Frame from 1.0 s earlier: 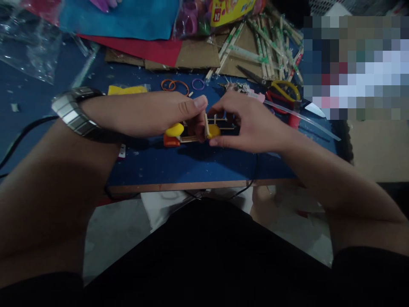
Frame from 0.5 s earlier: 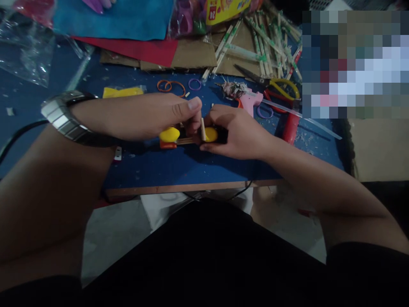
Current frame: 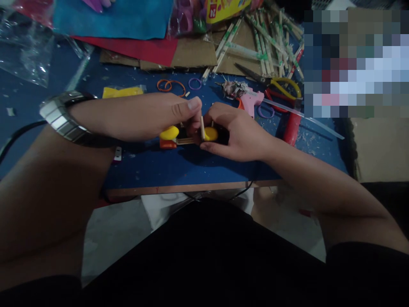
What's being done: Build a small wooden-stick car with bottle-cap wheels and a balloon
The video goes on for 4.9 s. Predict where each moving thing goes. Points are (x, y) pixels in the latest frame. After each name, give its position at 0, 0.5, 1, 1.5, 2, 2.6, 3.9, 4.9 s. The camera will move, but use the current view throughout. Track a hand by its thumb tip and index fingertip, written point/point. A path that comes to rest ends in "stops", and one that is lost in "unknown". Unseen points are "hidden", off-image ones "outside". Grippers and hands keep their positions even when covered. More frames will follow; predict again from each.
left hand: (205, 101)/(195, 135) (202, 98)/(196, 134) (203, 94)/(196, 135) (200, 84)/(194, 129) (202, 79)/(191, 135) (216, 86)/(200, 114) (213, 111)/(209, 130) (215, 116)/(210, 133)
right hand: (201, 147)/(208, 136) (201, 146)/(208, 133) (200, 143)/(203, 129) (202, 141)/(206, 132) (201, 141)/(205, 134) (197, 147)/(199, 125) (205, 135)/(226, 136) (199, 137)/(226, 134)

